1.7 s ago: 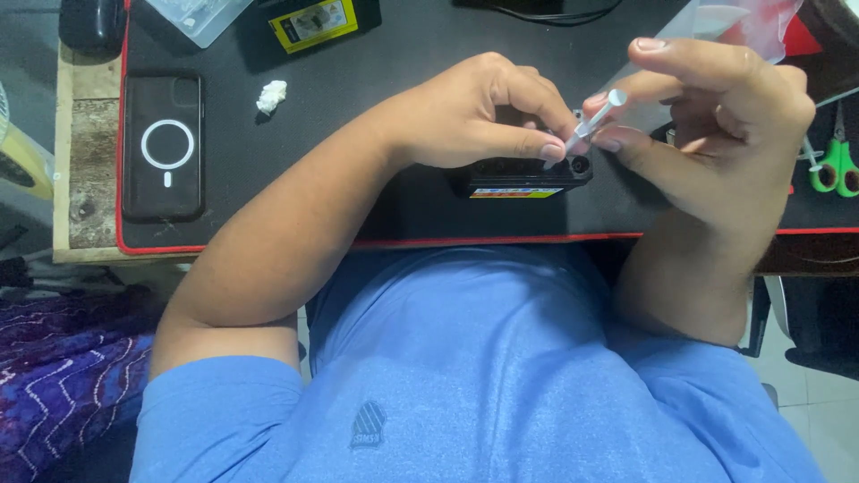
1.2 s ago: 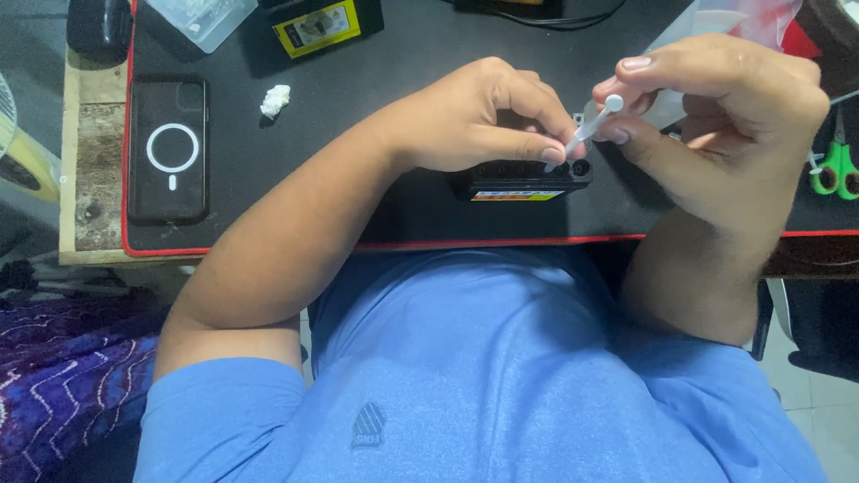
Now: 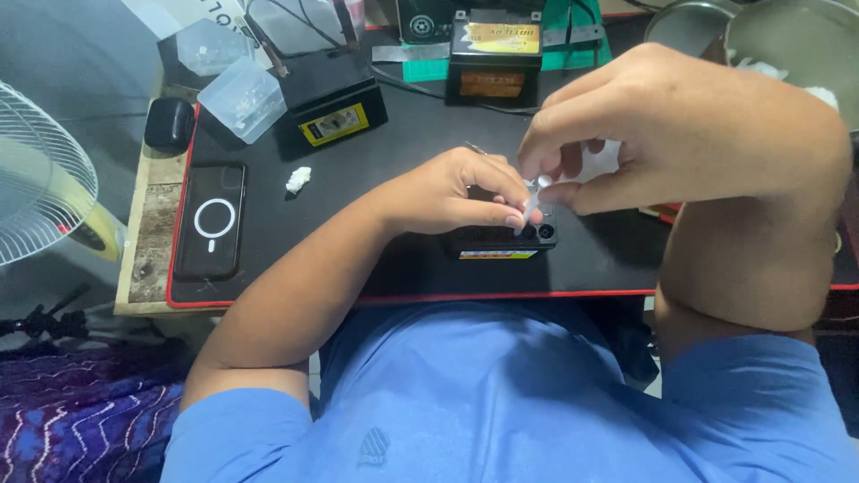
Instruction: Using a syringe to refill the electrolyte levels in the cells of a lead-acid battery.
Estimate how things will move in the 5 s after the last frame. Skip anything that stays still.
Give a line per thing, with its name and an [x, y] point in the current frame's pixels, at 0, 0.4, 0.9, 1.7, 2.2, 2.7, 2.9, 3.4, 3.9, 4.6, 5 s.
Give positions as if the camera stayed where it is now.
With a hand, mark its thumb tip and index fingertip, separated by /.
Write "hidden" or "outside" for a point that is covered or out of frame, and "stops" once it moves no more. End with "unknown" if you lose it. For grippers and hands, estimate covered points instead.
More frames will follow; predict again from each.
right hand: [554, 194]/[553, 192] [558, 193]/[558, 200] [545, 182]/[554, 190] [560, 160]/[538, 144] [562, 160]/[540, 146] [565, 165]/[540, 145] [564, 160]/[539, 145] [572, 172]/[538, 142] stops

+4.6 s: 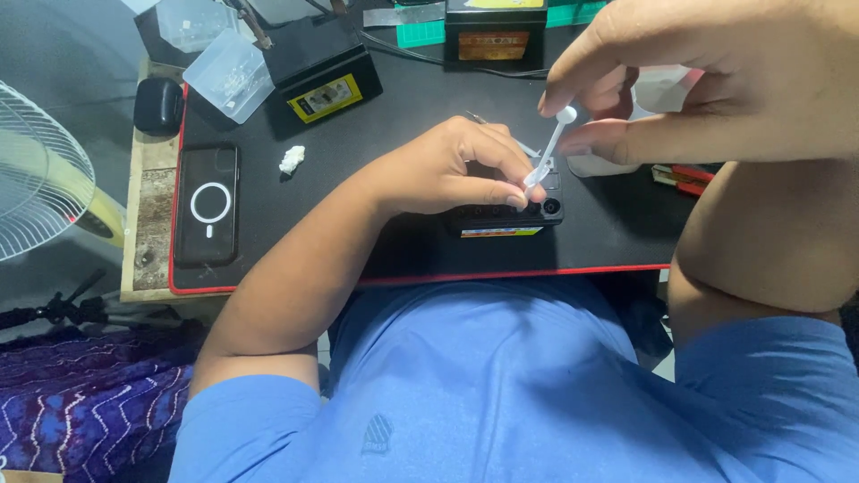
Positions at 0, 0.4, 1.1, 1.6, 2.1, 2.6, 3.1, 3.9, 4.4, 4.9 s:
left hand: [523, 207]/[537, 201] [524, 206]/[537, 201] [524, 208]/[537, 201] [524, 205]/[537, 201] [522, 205]/[538, 200] [521, 206]/[537, 198] [520, 204]/[539, 196] [514, 199]/[536, 193] [495, 105]/[517, 136] [509, 112]/[529, 140]
right hand: [586, 152]/[549, 111] [581, 150]/[546, 112] [584, 150]/[554, 111] [582, 134]/[564, 110] [582, 138]/[563, 100] [604, 175]/[548, 31] [597, 146]/[609, 95] [569, 158]/[549, 167] stops

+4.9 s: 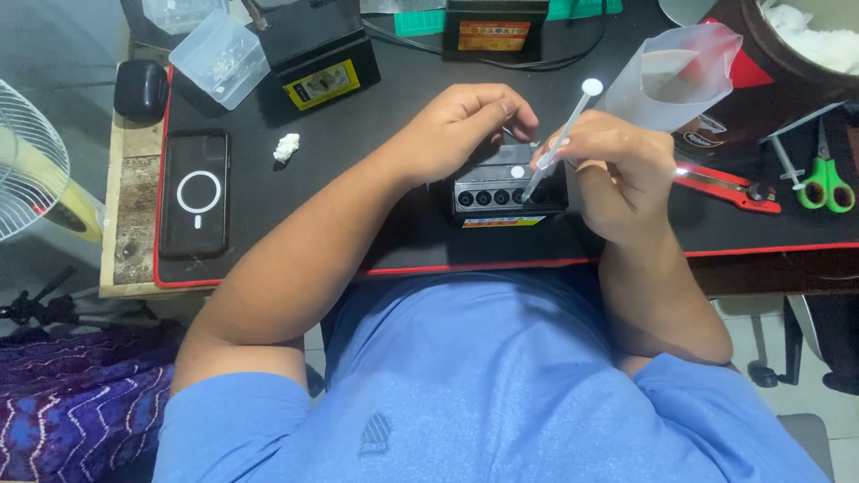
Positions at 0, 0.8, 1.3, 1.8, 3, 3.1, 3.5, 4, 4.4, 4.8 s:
right hand: [581, 146]/[555, 157] [564, 156]/[542, 152] [570, 154]/[552, 148] [567, 161]/[554, 150] [561, 159]/[549, 151] [562, 159]/[549, 150] [566, 160]/[554, 151] [555, 165]/[552, 146] [528, 183]/[551, 144] [524, 182]/[551, 142]

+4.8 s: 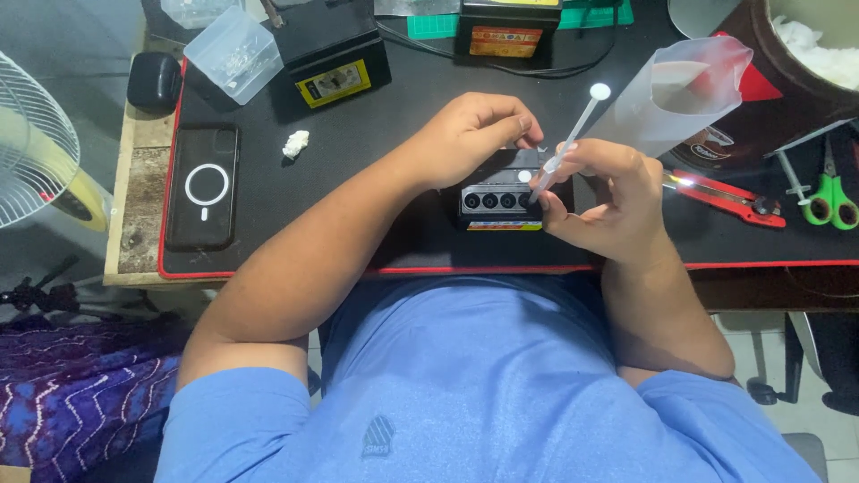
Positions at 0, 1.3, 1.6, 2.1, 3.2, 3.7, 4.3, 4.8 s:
right hand: [529, 187]/[558, 148] [529, 190]/[560, 152] [532, 185]/[559, 151] [537, 186]/[560, 154] [557, 179]/[560, 155] stops

